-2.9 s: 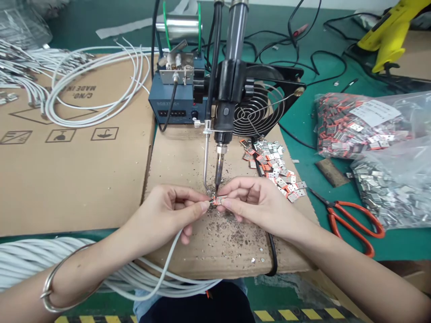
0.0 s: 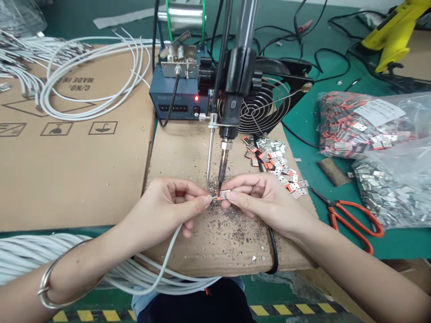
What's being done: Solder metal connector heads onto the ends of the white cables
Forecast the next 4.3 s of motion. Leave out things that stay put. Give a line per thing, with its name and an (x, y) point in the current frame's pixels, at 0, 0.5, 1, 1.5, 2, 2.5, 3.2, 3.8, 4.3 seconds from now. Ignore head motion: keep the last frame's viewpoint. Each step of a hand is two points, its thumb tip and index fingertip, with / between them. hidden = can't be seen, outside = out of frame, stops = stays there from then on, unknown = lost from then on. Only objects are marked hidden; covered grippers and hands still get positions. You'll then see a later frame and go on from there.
right hand: (221, 199)/(219, 194) (219, 198)/(217, 195) (220, 198)/(218, 195) (220, 198)/(219, 195) (220, 201)/(222, 198) (221, 198)/(221, 195) (222, 196)/(221, 194) (221, 201)/(220, 195) (218, 207)/(220, 194)

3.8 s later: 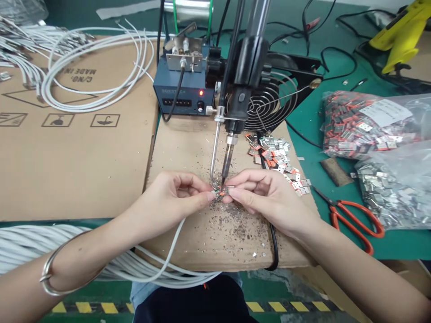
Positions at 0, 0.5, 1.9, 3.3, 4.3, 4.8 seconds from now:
white cable: (176, 237) (177, 234) (227, 279) (176, 245) stops
orange and silver connector head: (226, 190) (223, 191) (266, 276) (226, 189) stops
left hand: (218, 198)/(213, 203) (217, 198)/(211, 202) (244, 286)/(236, 292) (214, 195)/(209, 206) (211, 197)/(205, 209) (212, 196)/(205, 209)
right hand: (224, 197)/(223, 191) (220, 202)/(223, 190) (270, 289)/(261, 273) (222, 192)/(220, 191) (219, 193)/(218, 191) (223, 192)/(220, 190)

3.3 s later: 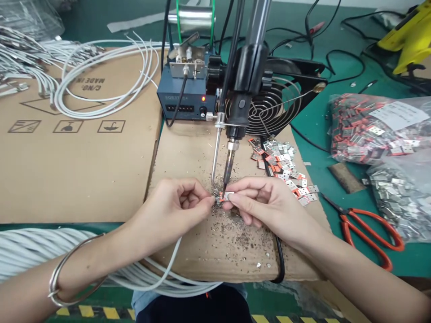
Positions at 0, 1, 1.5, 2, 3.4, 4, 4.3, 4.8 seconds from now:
white cable: (175, 252) (176, 254) (175, 255) (177, 256) (176, 256) (207, 266) (182, 286) (156, 282)
orange and silver connector head: (228, 196) (226, 197) (226, 196) (229, 197) (225, 198) (228, 264) (206, 280) (183, 272)
brown cleaning pad: (346, 178) (346, 178) (346, 178) (346, 178) (346, 178) (344, 172) (331, 169) (245, 192)
left hand: (216, 202)/(210, 213) (212, 203)/(206, 215) (213, 202)/(206, 215) (214, 205)/(211, 216) (214, 203)/(206, 215) (209, 275)/(203, 289) (187, 290)/(180, 315) (159, 287)/(160, 309)
right hand: (223, 198)/(221, 197) (221, 200)/(219, 197) (224, 198)/(222, 196) (228, 199)/(224, 198) (224, 199)/(223, 198) (345, 176)/(350, 181) (315, 180)/(312, 170) (240, 205)/(238, 202)

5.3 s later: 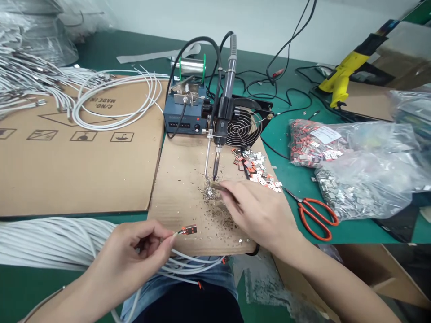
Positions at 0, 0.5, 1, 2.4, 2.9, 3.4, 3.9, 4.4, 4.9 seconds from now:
white cable: (172, 237) (164, 262) (177, 227) (178, 220) (179, 247) (217, 297) outside outside outside
orange and silver connector head: (190, 231) (210, 214) (216, 192) (213, 187) (224, 207) (246, 296) outside outside (221, 321)
brown cleaning pad: (223, 188) (295, 178) (295, 183) stops
left hand: (174, 238)/(171, 257) (198, 218)/(195, 231) (209, 196)/(203, 207) (209, 191)/(202, 199) (218, 214)/(211, 225) (229, 305)/(228, 308) outside outside outside
right hand: (226, 198)/(220, 194) (290, 184)/(302, 168) (213, 195)/(215, 195) (212, 187)/(214, 189) (224, 215)/(224, 209) (251, 298)/(243, 286) outside outside outside/(214, 303)

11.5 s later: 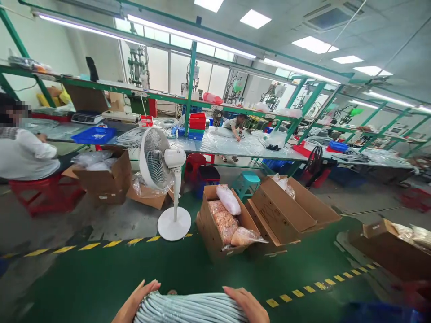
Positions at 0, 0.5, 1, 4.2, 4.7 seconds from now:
bundle of white cables: hidden (251, 164) (233, 158) hidden hidden

